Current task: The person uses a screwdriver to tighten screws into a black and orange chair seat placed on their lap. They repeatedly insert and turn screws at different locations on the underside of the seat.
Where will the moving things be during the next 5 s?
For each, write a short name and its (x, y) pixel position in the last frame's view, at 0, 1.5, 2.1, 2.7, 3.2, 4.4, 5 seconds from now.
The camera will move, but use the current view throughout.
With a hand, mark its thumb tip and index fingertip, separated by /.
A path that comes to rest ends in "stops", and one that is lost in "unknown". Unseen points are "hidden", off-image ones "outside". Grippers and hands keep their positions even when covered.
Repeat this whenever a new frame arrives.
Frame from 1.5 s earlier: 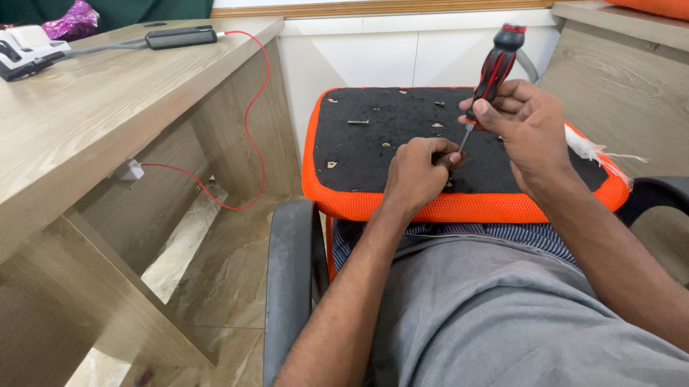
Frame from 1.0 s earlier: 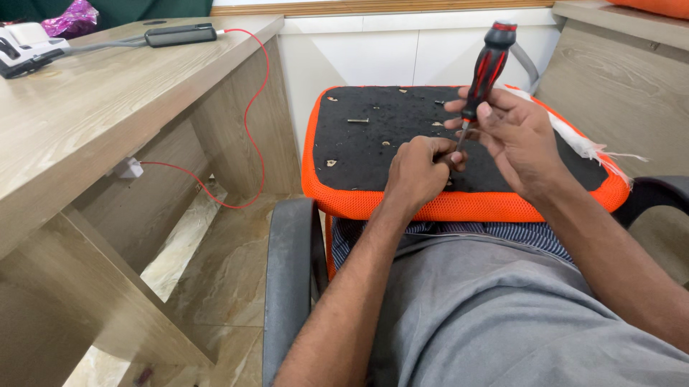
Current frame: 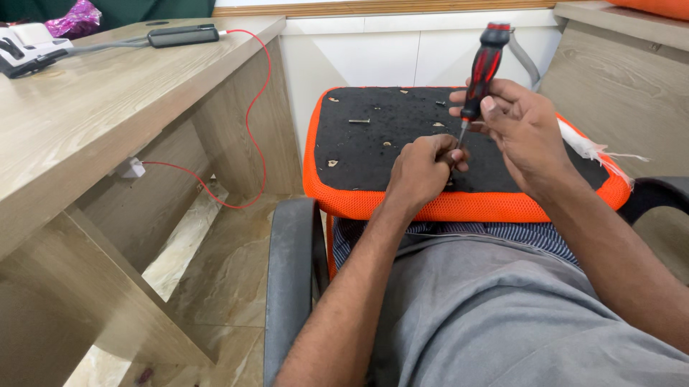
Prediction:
red and black screwdriver: (477, 88) (482, 90) (476, 93) (484, 93) stops
left hand: (457, 149)/(464, 155) (455, 151)/(463, 148) (452, 152)/(464, 156) (455, 154)/(465, 160) (473, 158)/(455, 159) (471, 159)/(458, 157) (466, 157)/(459, 158)
right hand: (483, 101)/(469, 94) (479, 108)/(468, 88) (467, 107)/(464, 92) (487, 101)/(467, 84) (477, 103)/(464, 88) (486, 115)/(468, 90) (476, 104)/(463, 95)

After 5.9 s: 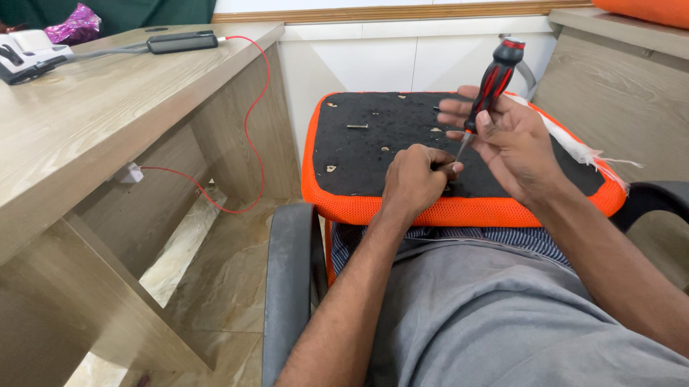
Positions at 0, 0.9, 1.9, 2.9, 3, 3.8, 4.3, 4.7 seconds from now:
red and black screwdriver: (483, 102) (481, 100) (537, 88) (495, 155) (493, 153) (574, 131) (585, 105) (556, 94)
black and orange chair seat: (451, 155) (451, 155) (451, 155) (451, 155) (451, 155) (454, 151) (450, 149) (442, 141)
left hand: (460, 164)/(455, 165) (457, 164)/(454, 163) (426, 164)/(419, 148) (414, 177)/(407, 160) (407, 164)/(397, 153) (326, 152)/(315, 143) (317, 155)/(308, 145) (329, 160)/(318, 147)
right hand: (478, 112)/(465, 93) (465, 116)/(463, 106) (515, 95)/(523, 79) (485, 179)/(503, 164) (499, 170)/(510, 171) (570, 153)/(586, 166) (571, 119)/(587, 132) (549, 105)/(559, 113)

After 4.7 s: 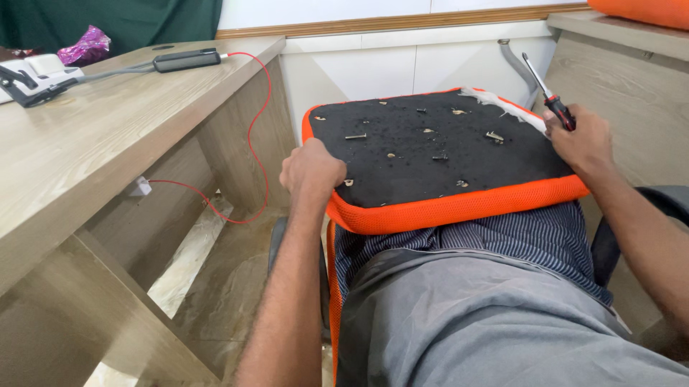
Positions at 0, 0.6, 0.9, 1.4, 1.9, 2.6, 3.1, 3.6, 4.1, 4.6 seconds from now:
red and black screwdriver: (554, 103) (559, 117) (554, 124) (539, 126) (550, 123) (542, 126) (459, 148) (450, 159) stops
black and orange chair seat: (441, 153) (467, 148) (478, 148) (468, 149) (467, 153) (462, 162) stops
small black screw: hidden hidden hidden hidden hidden (353, 163) (362, 145) stops
left hand: (331, 173)/(320, 160) (395, 181)/(389, 182) (471, 191)/(456, 179) (343, 141)/(338, 146) (353, 143)/(353, 146) (357, 168)/(348, 172) (361, 139)/(363, 144) (367, 141)/(368, 147) (371, 142)/(369, 146) (376, 139)/(371, 147)
right hand: (547, 114)/(558, 122) (557, 133)/(575, 129) (549, 137)/(568, 130) (537, 141)/(555, 134) (546, 135)/(563, 127) (543, 144)/(561, 133) (465, 166)/(462, 152) (457, 174)/(454, 158) stops

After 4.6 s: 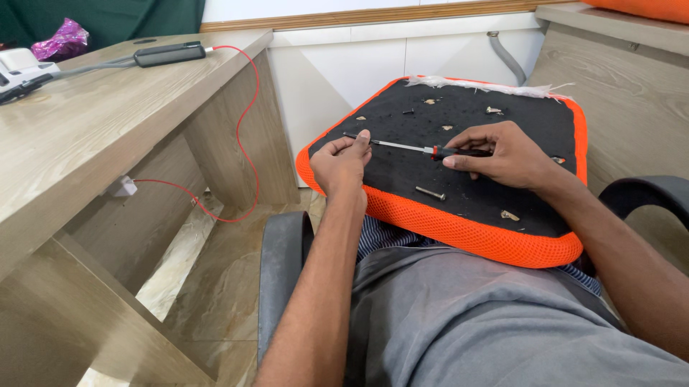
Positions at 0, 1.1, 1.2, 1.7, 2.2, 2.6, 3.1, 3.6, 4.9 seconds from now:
red and black screwdriver: (439, 153) (526, 118) (536, 115) (546, 139) (541, 139) (536, 140) (534, 142) (532, 143) (597, 92)
small black screw: (356, 138) (445, 161) (450, 163) (475, 172) (502, 182) (524, 191) (519, 196) (518, 200) (516, 194)
left hand: (366, 133)/(361, 141) (462, 167)/(457, 155) (463, 166)/(455, 161) (470, 182)/(478, 185) (476, 182)/(483, 179) (521, 203)/(516, 196) (519, 208)/(512, 198) (523, 213)/(513, 202) (534, 210)/(511, 183)
right hand: (451, 164)/(446, 154) (541, 89)/(550, 83) (556, 79)/(564, 76) (575, 107)/(572, 108) (563, 110)/(563, 109) (557, 109)/(557, 107) (556, 111)/(556, 111) (553, 110)/(554, 112) (638, 22)/(636, 16)

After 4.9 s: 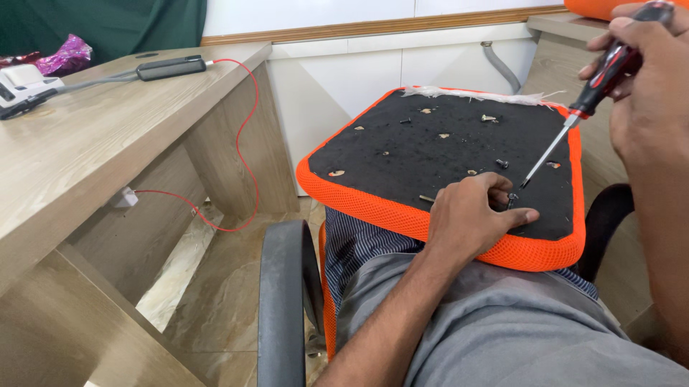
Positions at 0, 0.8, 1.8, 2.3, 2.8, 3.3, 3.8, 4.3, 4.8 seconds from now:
red and black screwdriver: (588, 101) (574, 102) (554, 104) (545, 102) (504, 106) (491, 98) (478, 95) stops
small black screw: (511, 201) (514, 196) (509, 212) (509, 212) (470, 204) (456, 196) (450, 192) (453, 194) (457, 195)
left hand: (529, 217)/(506, 190) (533, 202)/(514, 191) (527, 184)/(517, 177) (522, 187)/(516, 185) (475, 186)/(458, 191) (459, 176)/(454, 173) (442, 143)/(448, 142) (475, 160)/(463, 157) (465, 163)/(465, 156)
right hand: (625, 34)/(623, 29) (591, 44)/(605, 29) (580, 80)/(539, 77) (573, 99)/(549, 101) (527, 94)/(507, 102) (499, 98)/(495, 81) (474, 105)/(475, 88) (463, 105)/(470, 90) (481, 103)/(475, 88)

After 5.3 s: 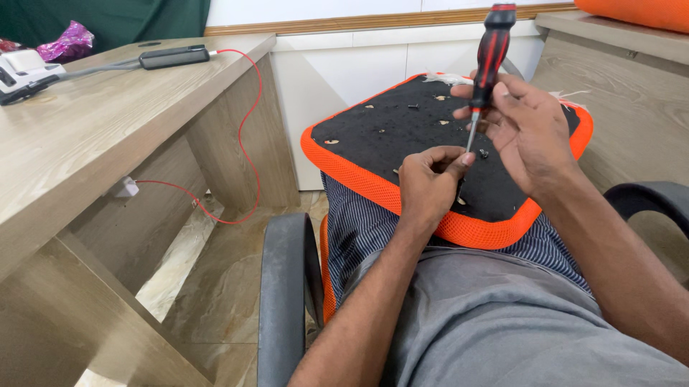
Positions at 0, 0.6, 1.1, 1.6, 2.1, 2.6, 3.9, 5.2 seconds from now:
right hand: (501, 88)/(474, 78) (487, 90)/(473, 80) (486, 91)/(487, 76) (494, 92)/(481, 87) (514, 84)/(476, 84) (481, 95)/(485, 81) (480, 103)/(479, 90) (484, 101)/(482, 89)

